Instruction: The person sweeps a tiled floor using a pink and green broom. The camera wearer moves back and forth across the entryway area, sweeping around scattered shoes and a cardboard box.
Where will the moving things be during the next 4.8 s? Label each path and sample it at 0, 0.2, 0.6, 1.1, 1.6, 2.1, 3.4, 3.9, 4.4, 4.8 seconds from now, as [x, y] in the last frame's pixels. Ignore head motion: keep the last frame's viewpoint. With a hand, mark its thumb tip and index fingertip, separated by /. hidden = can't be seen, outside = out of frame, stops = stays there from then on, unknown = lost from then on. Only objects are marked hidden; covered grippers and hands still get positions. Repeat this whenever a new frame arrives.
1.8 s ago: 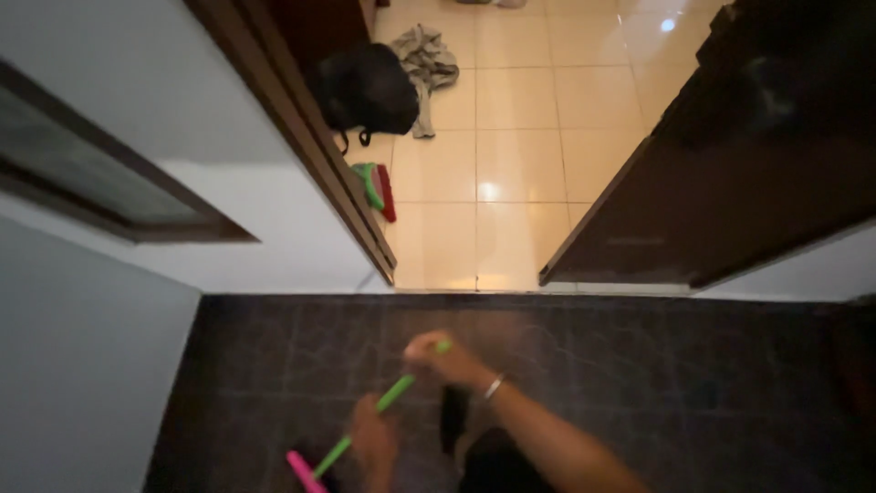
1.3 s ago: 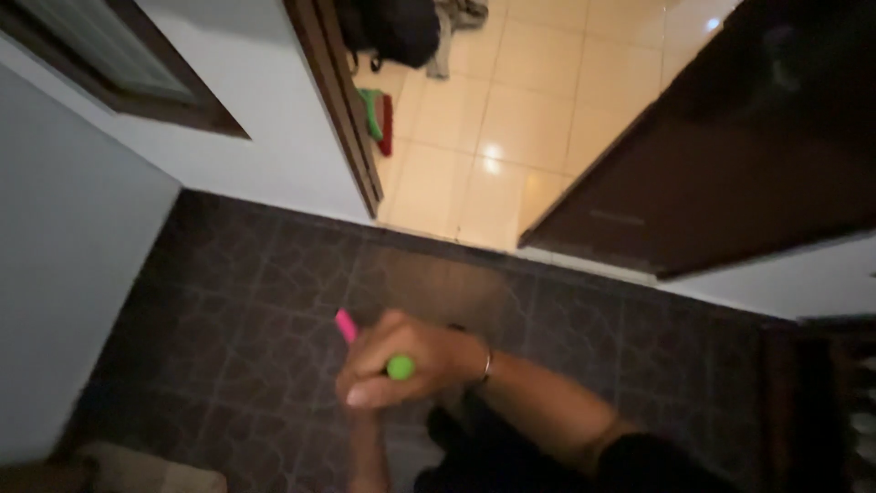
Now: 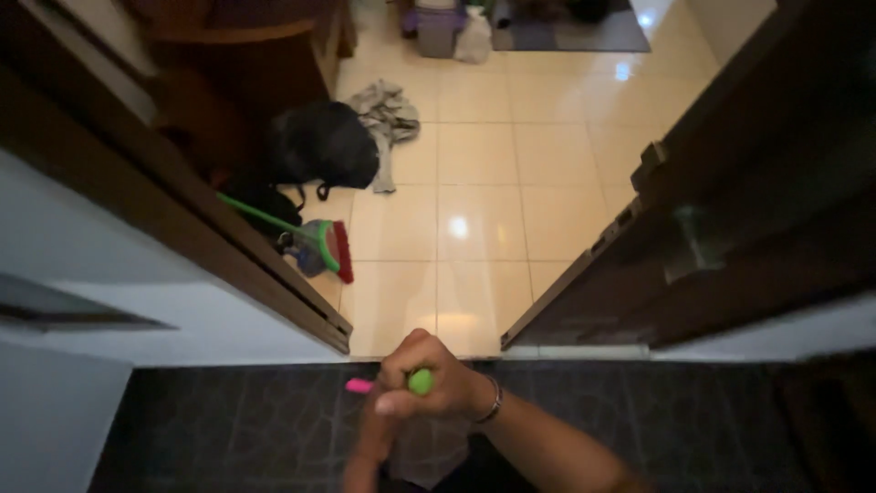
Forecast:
pink and green broom: [394, 385] [360, 395] [340, 475] outside outside outside outside hidden outside outside
left hand: [405, 381]/[405, 364] [386, 405]/[394, 389] [358, 469]/[371, 453] outside outside outside outside outside outside outside
right hand: [379, 409]/[420, 392] [323, 423]/[359, 416] outside outside outside outside unknown

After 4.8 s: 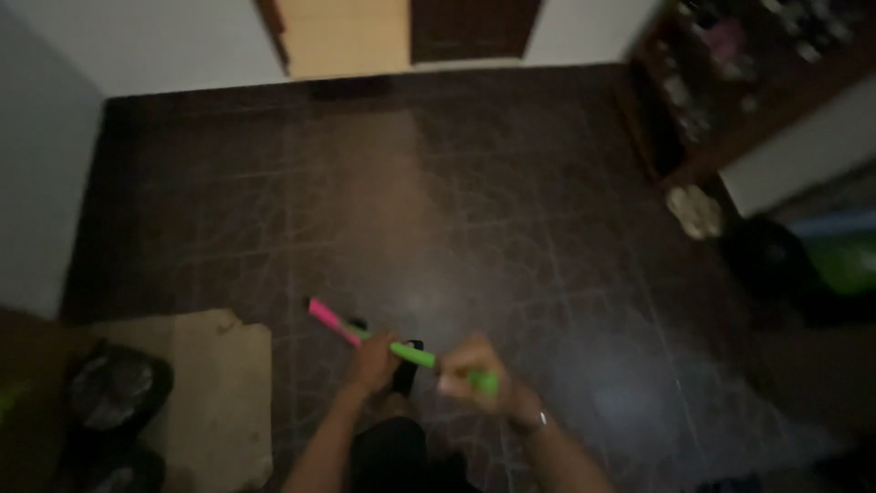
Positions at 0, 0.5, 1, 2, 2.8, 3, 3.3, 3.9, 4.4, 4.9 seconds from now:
pink and green broom: [400, 351] [285, 391] [174, 123] outside outside outside outside outside outside outside
left hand: [401, 351]/[397, 346] [286, 362]/[284, 358] [236, 148]/[231, 143] outside outside outside outside outside [229, 15]/[238, 24] [208, 35]/[214, 37]
right hand: [438, 385]/[467, 384] [273, 322]/[297, 332] [72, 138]/[108, 125] outside outside outside outside outside outside outside

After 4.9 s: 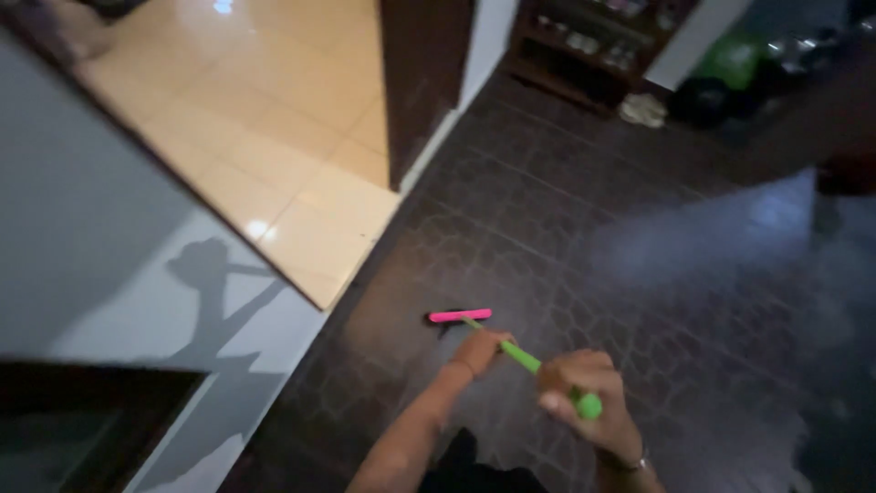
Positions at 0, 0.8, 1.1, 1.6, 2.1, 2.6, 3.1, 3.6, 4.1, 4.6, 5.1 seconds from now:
pink and green broom: [508, 348] [314, 473] [380, 347] [405, 253] [374, 234] [407, 50] [396, 47] [425, 116] [538, 252] [467, 139] [441, 166]
left hand: [504, 351]/[513, 346] [326, 466]/[330, 456] [395, 360]/[390, 358] [413, 277]/[407, 278] [394, 259]/[382, 267] [435, 95]/[429, 102] [407, 98]/[404, 94] [434, 148]/[426, 150] [524, 263]/[507, 260] [446, 179]/[430, 177] [436, 195]/[429, 202]
right hand: [543, 395]/[558, 398] [316, 369]/[338, 387] [395, 294]/[421, 309] [447, 147]/[459, 166] [404, 135]/[417, 150] outside outside outside/[407, 11] [498, 187]/[507, 190] [510, 49]/[503, 64] [432, 89]/[436, 93]

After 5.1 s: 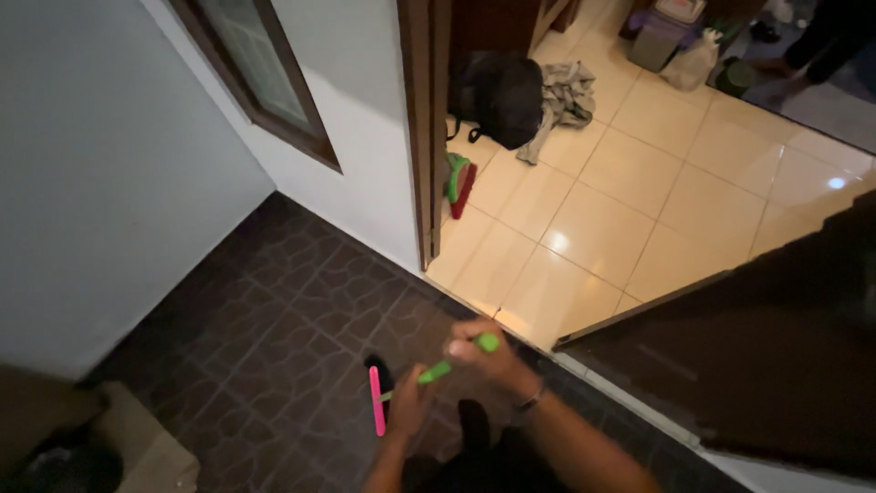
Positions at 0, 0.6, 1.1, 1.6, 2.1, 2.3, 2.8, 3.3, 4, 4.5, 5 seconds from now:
pink and green broom: [427, 377] [369, 410] outside outside outside outside outside outside outside hidden hidden
left hand: [435, 382]/[429, 374] [394, 406]/[389, 401] outside outside outside outside outside outside outside outside outside
right hand: [453, 345]/[468, 357] [375, 351]/[398, 368] outside outside outside outside unknown

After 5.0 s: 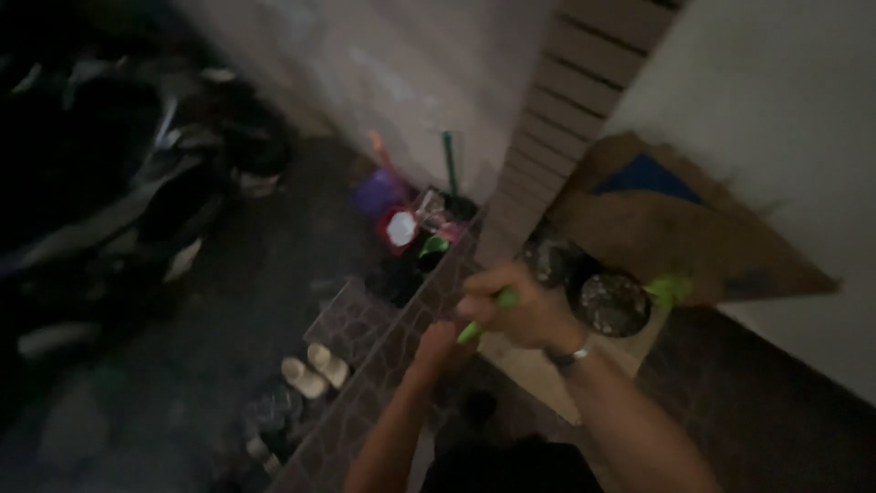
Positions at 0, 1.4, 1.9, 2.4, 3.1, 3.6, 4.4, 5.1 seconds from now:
pink and green broom: [468, 333] outside outside outside outside outside outside [782, 403]
left hand: [475, 337]/[462, 330] outside outside outside outside outside [696, 462]/[697, 449] [719, 397]/[709, 388]
right hand: [462, 308]/[484, 316] outside outside unknown

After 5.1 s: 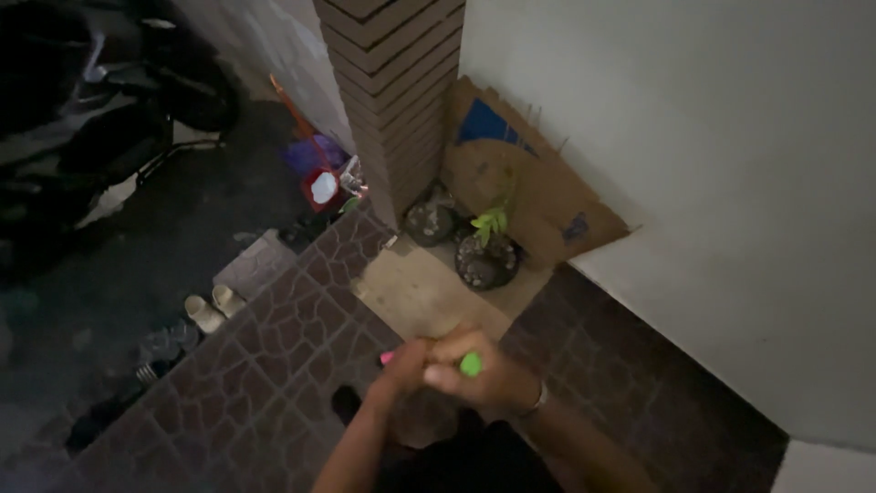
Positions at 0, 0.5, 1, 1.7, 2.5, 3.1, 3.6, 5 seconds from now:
pink and green broom: [427, 362] [329, 303] [230, 290] [197, 367] [185, 336] [145, 320] [193, 279] [280, 340]
left hand: [443, 365]/[443, 358] [363, 324]/[365, 316] [263, 286]/[271, 287] [265, 362]/[270, 357] [244, 322]/[241, 326] [218, 328]/[203, 313] [261, 296]/[263, 282] [313, 345]/[315, 331]
right hand: [431, 378]/[460, 380] [295, 285]/[328, 303] [196, 314]/[224, 314] [97, 352]/[146, 324] [114, 228]/[138, 237] [32, 319]/[81, 288] [49, 252]/[98, 242] [233, 371]/[257, 370]

